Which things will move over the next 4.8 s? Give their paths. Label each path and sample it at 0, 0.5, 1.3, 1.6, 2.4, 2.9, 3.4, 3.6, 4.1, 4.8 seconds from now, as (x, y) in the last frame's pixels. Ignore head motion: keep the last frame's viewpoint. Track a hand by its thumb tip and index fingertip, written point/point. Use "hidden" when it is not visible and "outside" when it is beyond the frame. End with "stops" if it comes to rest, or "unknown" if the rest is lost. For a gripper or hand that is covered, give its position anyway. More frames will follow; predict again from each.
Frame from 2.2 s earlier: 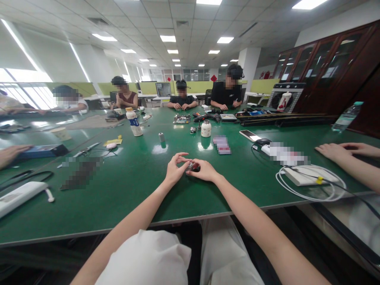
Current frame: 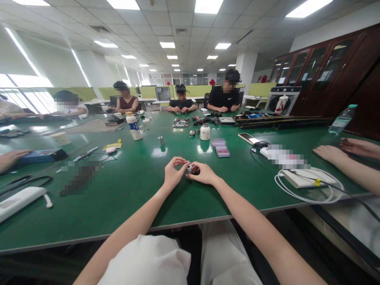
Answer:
left hand: (189, 163)/(184, 162) (191, 166)/(187, 162) (189, 163)/(183, 161) (191, 164)/(184, 162) (183, 163)/(179, 161) (185, 162)/(181, 159) (190, 166)/(183, 160) (191, 166)/(185, 160) (189, 166)/(185, 161) (178, 159)/(172, 159)

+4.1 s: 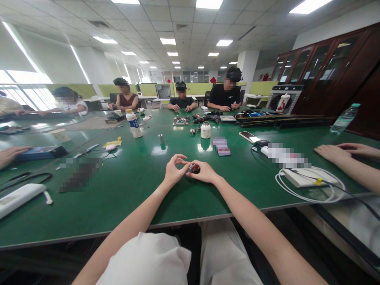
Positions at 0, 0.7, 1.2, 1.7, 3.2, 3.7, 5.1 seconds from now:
left hand: (190, 164)/(185, 159) (178, 157)/(172, 156) (178, 156)/(171, 154) (178, 164)/(173, 163) (183, 161)/(181, 160) (186, 157)/(186, 156) (191, 162)/(189, 163)

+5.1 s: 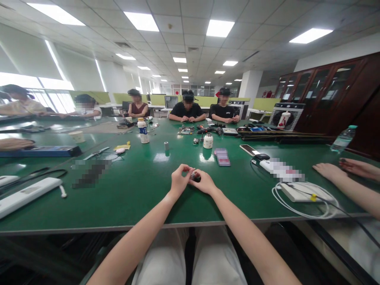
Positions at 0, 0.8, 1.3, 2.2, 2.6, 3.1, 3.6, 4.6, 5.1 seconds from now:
left hand: (193, 169)/(191, 170) (193, 172)/(191, 168) (193, 170)/(188, 170) (187, 174)/(186, 172) (191, 170)/(189, 169) (193, 171)/(190, 171) (191, 172)/(190, 169) (186, 175)/(186, 173) (190, 169)/(188, 169)

